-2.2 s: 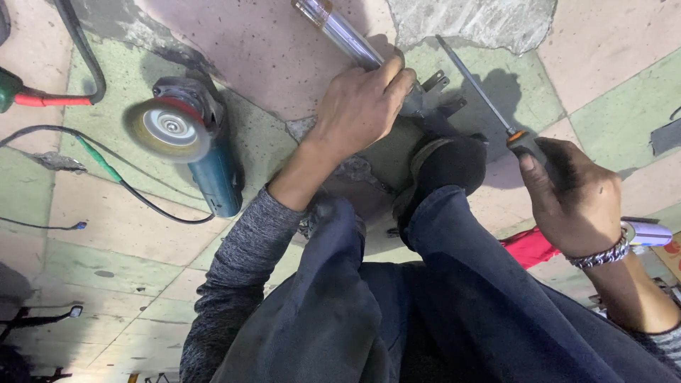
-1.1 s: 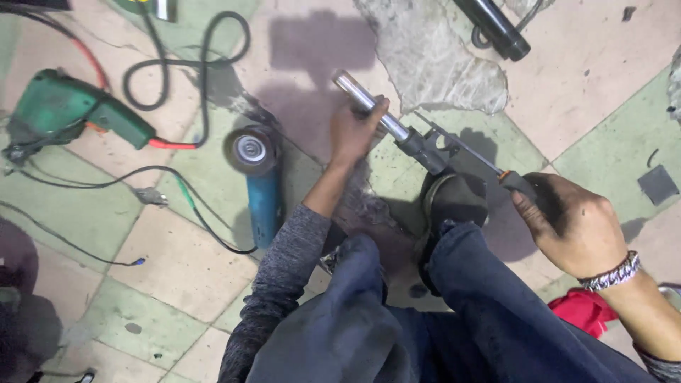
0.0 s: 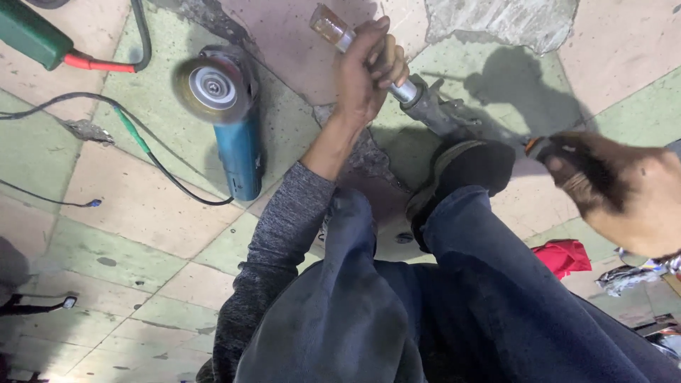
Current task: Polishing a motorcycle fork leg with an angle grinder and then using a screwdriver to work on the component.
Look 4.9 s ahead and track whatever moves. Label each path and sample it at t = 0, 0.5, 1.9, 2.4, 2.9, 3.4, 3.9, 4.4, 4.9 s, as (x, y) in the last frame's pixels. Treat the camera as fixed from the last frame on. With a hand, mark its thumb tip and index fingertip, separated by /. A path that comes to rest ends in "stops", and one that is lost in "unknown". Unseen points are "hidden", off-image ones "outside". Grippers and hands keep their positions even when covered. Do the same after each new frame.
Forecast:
screwdriver with black and orange handle: (532, 147) (529, 141) (525, 107) (547, 132) (533, 123) (543, 138) (522, 101) (544, 51) (605, 25)
black fork leg with chrome tube: (409, 96) (409, 93) (405, 75) (409, 91) (404, 116) (404, 122) (470, 111) (518, 84) (581, 43)
left hand: (383, 31)/(384, 34) (388, 47)/(381, 69) (390, 51)/(377, 79) (394, 61)/(381, 89) (375, 63)/(375, 78) (383, 61)/(389, 57) (421, 113)/(419, 79) (444, 53)/outside outside
right hand: (561, 162)/(558, 142) (563, 156)/(549, 141) (561, 126)/(554, 125) (575, 158)/(556, 145) (561, 129)/(544, 118) (564, 140)/(560, 151) (477, 118)/(530, 76) (508, 83)/(544, 25) (549, 58)/outside

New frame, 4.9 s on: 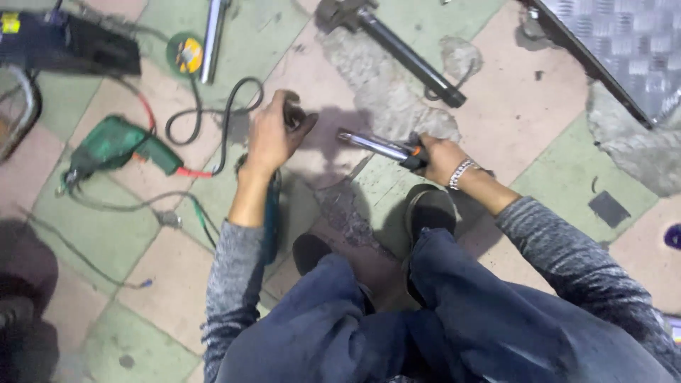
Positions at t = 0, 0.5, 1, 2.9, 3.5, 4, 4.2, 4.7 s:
screwdriver with black and orange handle: (416, 150) (473, 122) (464, 104) (441, 102) stops
black fork leg with chrome tube: (409, 157) (408, 164) (408, 164) (408, 164) (408, 164) (397, 149) (375, 145) (339, 165)
small dark fork dust seal: (294, 115) (325, 158) (339, 157) (365, 188) (358, 192) (350, 202) (355, 203) (334, 202)
left hand: (316, 122)/(298, 104) (345, 150)/(335, 143) (359, 159)/(345, 140) (378, 185)/(375, 179) (370, 191)/(367, 188) (360, 196)/(357, 194) (371, 205)/(359, 188) (354, 209)/(340, 182)
right hand: (419, 174)/(423, 147) (456, 125)/(474, 116) (443, 124)/(465, 114) (467, 70)/(475, 74) (421, 134)/(426, 116) (383, 153)/(394, 139) (372, 143)/(372, 134) (326, 120)/(318, 114)

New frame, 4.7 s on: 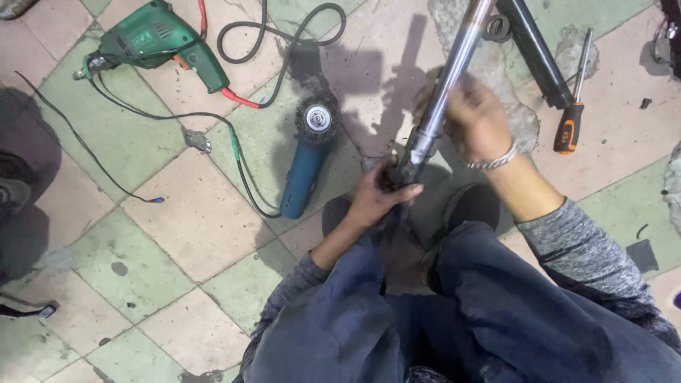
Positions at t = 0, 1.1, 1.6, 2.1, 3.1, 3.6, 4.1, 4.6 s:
silver fork leg with chrome tube: hidden outside (514, 39) (551, 145) (465, 207) (466, 215) (465, 211) (461, 219)
left hand: (413, 194)/(403, 159) outside (370, 96)/(368, 90) (458, 250)/(427, 249) (459, 274)/(435, 263) (455, 258)/(426, 247) (434, 246)/(449, 256) (424, 259)/(434, 258)
right hand: (443, 89)/(432, 76) (469, 81)/(487, 70) (545, 24)/(521, 35) (564, 154)/(535, 136) (450, 223)/(434, 210) (427, 239)/(413, 253) (419, 241)/(405, 255) (416, 246)/(403, 260)

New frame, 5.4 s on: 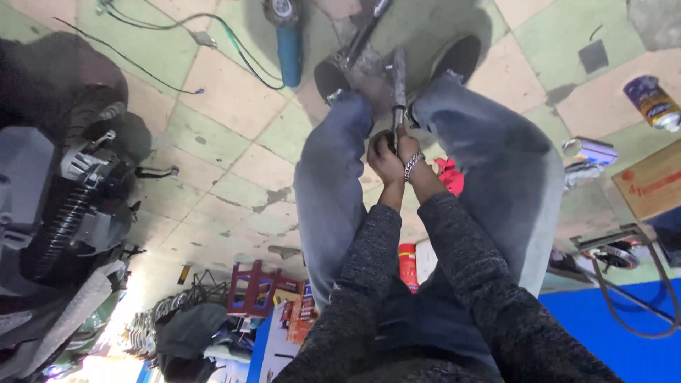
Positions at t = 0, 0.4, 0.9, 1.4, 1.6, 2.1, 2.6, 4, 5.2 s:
silver fork leg with chrome tube: (399, 96) (400, 102) (397, 99) (401, 103) (401, 94) (399, 106) (396, 101) (397, 106) (405, 130)
left hand: (383, 136)/(389, 131) (384, 130)/(392, 129) (381, 133)/(385, 132) (380, 136)/(389, 135) (382, 132)/(392, 130) (381, 136)/(389, 135) (376, 135)/(384, 137) (391, 150)/(389, 142) (390, 187)/(402, 177)
right hand: (387, 123)/(380, 133) (386, 117)/(380, 127) (387, 131)/(382, 141) (385, 124)/(381, 133) (385, 122)/(382, 130) (384, 126)/(381, 132) (382, 130)/(380, 136) (404, 194)/(401, 188) (424, 116)/(394, 103)

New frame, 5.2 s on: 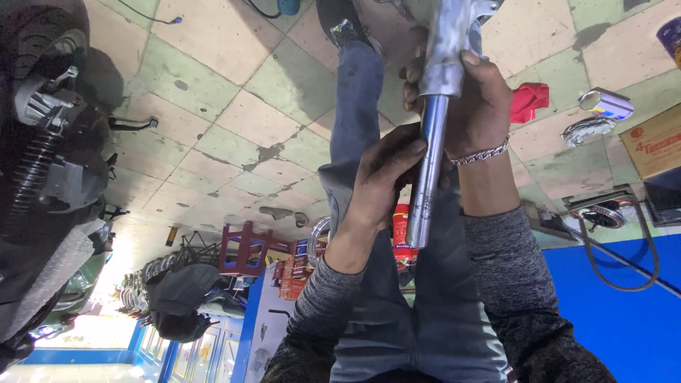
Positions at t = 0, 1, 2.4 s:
silver fork leg with chrome tube: (443, 77) (427, 79) (393, 15)
left hand: (419, 149)/(432, 137) (422, 153)/(428, 133) (401, 119)/(394, 135)
right hand: (473, 58)/(428, 41) (452, 57)/(413, 53) (388, 37)/(396, 15)

